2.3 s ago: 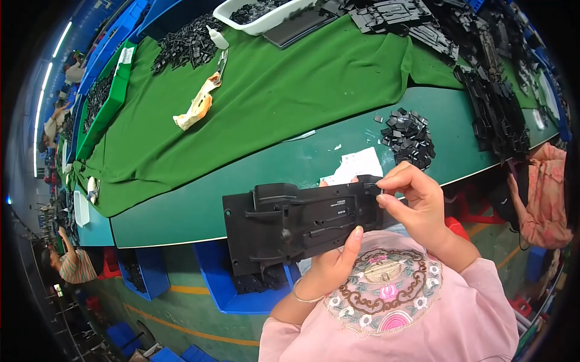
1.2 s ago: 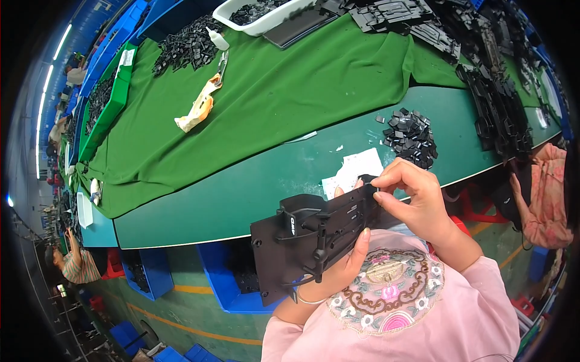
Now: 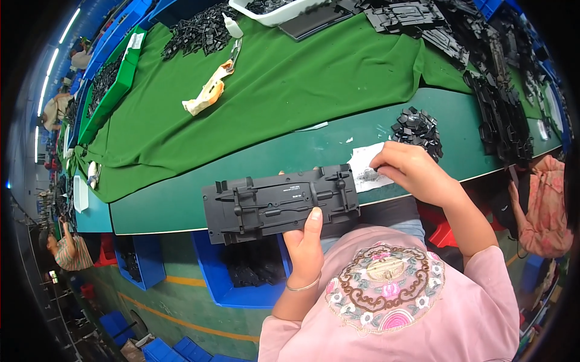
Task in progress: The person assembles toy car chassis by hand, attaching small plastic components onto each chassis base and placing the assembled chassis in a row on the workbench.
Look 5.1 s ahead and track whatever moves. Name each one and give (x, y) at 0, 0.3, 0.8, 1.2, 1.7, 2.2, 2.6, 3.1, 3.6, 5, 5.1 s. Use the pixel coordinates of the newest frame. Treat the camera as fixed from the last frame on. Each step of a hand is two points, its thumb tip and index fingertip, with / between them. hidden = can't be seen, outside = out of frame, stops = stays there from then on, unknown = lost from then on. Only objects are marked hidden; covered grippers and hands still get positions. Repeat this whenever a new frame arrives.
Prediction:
black toy car chassis: (281, 204) (276, 205) (285, 193) (295, 188) (295, 195) (299, 201) (302, 187) (304, 172) (307, 158) (128, 182) (127, 196)
small black plastic tab: (373, 169) (373, 174) (387, 174) (376, 191) (364, 190) (361, 191) (362, 193) hidden hidden hidden hidden
left hand: (314, 211)/(290, 186) (309, 211)/(296, 191) (321, 200)/(314, 184) (334, 196)/(346, 181) (341, 201)/(334, 169) (340, 201)/(319, 167) unknown
right hand: (382, 170)/(379, 165) (380, 179)/(378, 172) (392, 177)/(390, 165) (381, 199)/(381, 185) (370, 197)/(370, 185) (369, 198)/(370, 186) (370, 200)/(371, 187) (375, 191)/(375, 162) (374, 134)/(362, 133) (414, 34)/(409, 16) (409, 26)/(404, 16)

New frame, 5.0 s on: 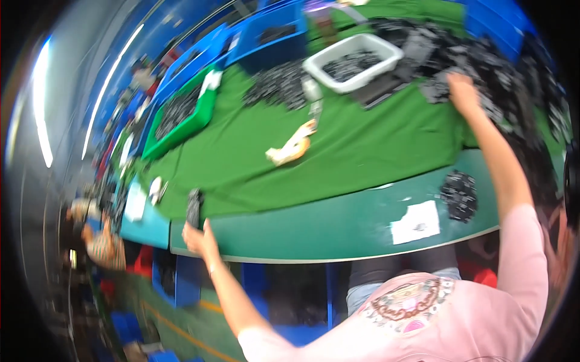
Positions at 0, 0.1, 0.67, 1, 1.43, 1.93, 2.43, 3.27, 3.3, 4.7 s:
black toy car chassis: (194, 210) (192, 221) (198, 222) stops
black toy car chassis: (449, 88) (439, 88) (452, 104) (471, 145) (492, 209) (405, 247) (367, 249) (350, 251) (350, 251) (380, 255)
small black plastic tab: hidden hidden hidden hidden hidden (447, 174) (444, 182) (419, 224) stops
left hand: (205, 225)/(183, 226) (210, 229)/(192, 229) (280, 209)/(268, 196) (388, 214)/(389, 197) (436, 234)/(440, 223) (398, 274)/(399, 252) (356, 254)/(363, 243) (361, 251)/(354, 235) (362, 251)/(353, 235) (416, 255)/(398, 223)
right hand: (453, 94)/(448, 77) (448, 88)/(444, 79) (465, 105)/(462, 99) (483, 132)/(482, 129) (489, 193)/(481, 201) (451, 176)/(451, 170) (446, 186)/(445, 182) (427, 224)/(424, 222) (426, 224)/(424, 222) (424, 232)/(425, 225)

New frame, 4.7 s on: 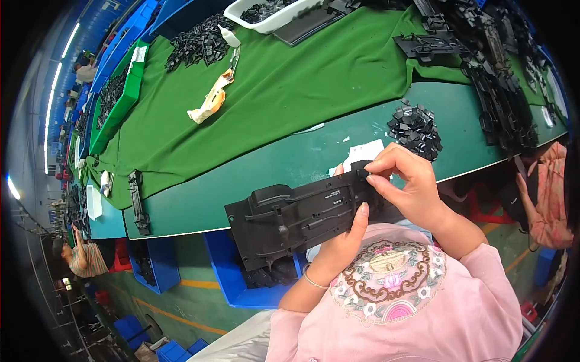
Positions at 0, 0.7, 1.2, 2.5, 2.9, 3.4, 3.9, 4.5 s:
black toy car chassis: (304, 215) (309, 223) (300, 206) hidden (274, 207) (291, 201) (290, 203) (292, 208)
small black plastic tab: hidden hidden (402, 112) (367, 168) (369, 169) (378, 179) (361, 199) (358, 197)
left hand: (366, 208)/(339, 169) (369, 209)/(342, 171) (355, 206)/(324, 169) unknown
right hand: (372, 180)/(372, 170) (373, 182)/(375, 172) (410, 112)/(413, 107) (374, 173)/(373, 166) (377, 169)/(378, 163) (385, 183)/(383, 170) (370, 206)/(371, 195) (369, 203)/(368, 193)

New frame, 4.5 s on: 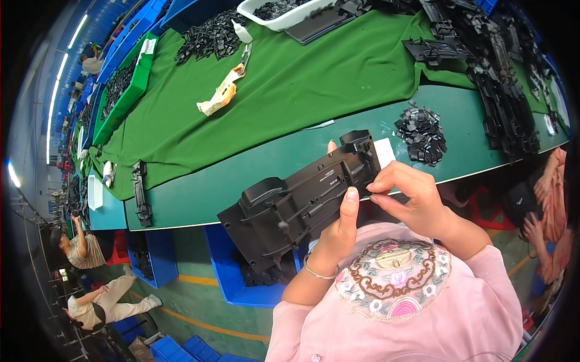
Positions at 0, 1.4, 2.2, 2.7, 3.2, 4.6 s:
black toy car chassis: (301, 201) (311, 213) (297, 200) (312, 169) (179, 159) (151, 190)
black toy car chassis: (435, 51) (435, 51) (435, 51) (435, 51) (435, 51) (379, 181)
left hand: (353, 190)/(331, 147) (364, 201)/(335, 154) (346, 187)/(308, 148) (239, 211)/(236, 205) (198, 181)/(169, 169) (397, 186)/(408, 169)
right hand: (376, 199)/(377, 189) (369, 196)/(375, 191) (377, 172)/(377, 152) (371, 128)/(369, 131) (378, 98)/(366, 89) (404, 145)/(399, 136)

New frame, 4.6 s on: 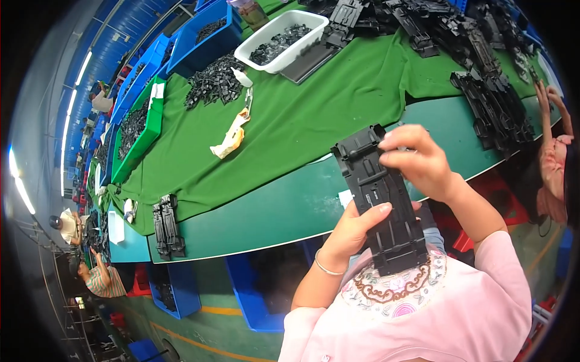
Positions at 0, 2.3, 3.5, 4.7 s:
black toy car chassis: (381, 201) (346, 234) (324, 238) (326, 228)
small black plastic tab: hidden hidden (381, 186) (397, 184)
left hand: (389, 204)/(400, 187) (366, 259)/(388, 232) (343, 242)/(341, 215) (356, 233)/(335, 197)
right hand: (394, 167)/(387, 160) (393, 228)/(390, 225) (389, 188)/(386, 182) (402, 189)/(403, 178)

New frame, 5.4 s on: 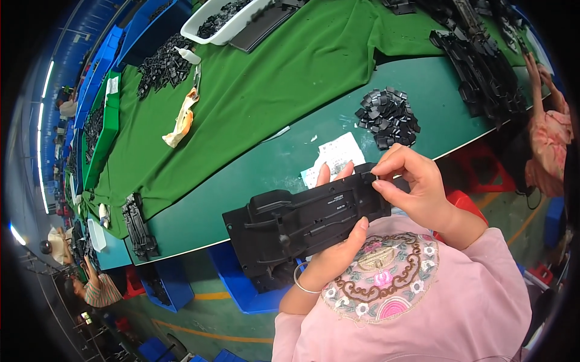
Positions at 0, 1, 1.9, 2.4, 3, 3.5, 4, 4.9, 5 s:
black toy car chassis: (306, 219) (311, 223) (320, 234) (322, 234) (280, 220) (261, 222) (259, 226) (287, 194) (291, 189)
small black plastic tab: hidden hidden hidden hidden (369, 108) (354, 158) (344, 163) (380, 157) (377, 163)
left hand: (366, 220)/(320, 165) (366, 215)/(330, 161) (367, 216)/(333, 166) (367, 216)/(335, 166) (322, 219)/(274, 182) (291, 220)/(249, 188) (290, 225)/(249, 193) (326, 194)/(293, 158) (335, 183)/(300, 148)
right hand: (377, 185)/(377, 174) (374, 178)/(377, 168) (372, 178)/(379, 174) (369, 180)/(375, 173) (377, 110)/(379, 105) (359, 157)/(361, 152) (351, 164)/(349, 160) (386, 156)/(383, 146) (383, 166)/(381, 154)

